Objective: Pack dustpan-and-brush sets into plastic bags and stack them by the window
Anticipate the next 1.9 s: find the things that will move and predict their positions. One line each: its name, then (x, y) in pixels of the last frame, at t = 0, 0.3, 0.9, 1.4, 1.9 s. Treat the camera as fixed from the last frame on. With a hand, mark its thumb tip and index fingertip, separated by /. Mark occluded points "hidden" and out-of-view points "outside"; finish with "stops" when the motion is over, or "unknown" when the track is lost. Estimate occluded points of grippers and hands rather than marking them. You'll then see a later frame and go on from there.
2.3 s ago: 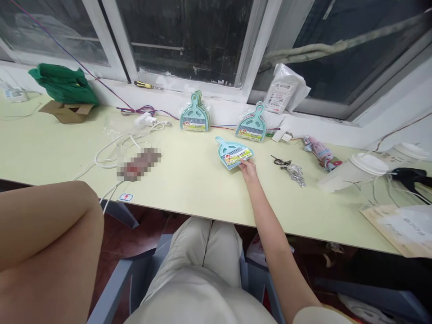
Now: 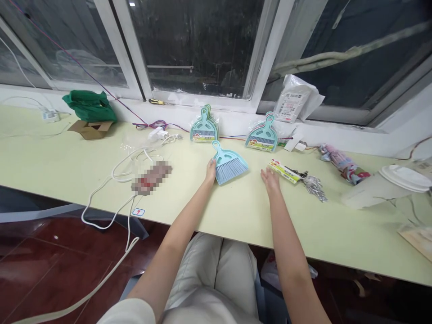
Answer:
light blue dustpan: (229, 165) (237, 174) (219, 164) (222, 173) (237, 178)
small blue hand brush: (227, 163) (236, 171) (259, 177) (259, 182) (253, 186)
left hand: (217, 157)/(219, 157) (230, 164)/(232, 161) (207, 161)/(208, 156) (208, 164)/(206, 168) (224, 175)/(221, 181)
right hand: (265, 165)/(267, 166) (245, 170)/(243, 168) (267, 168)/(261, 170) (255, 174)/(260, 175) (253, 174)/(254, 174)

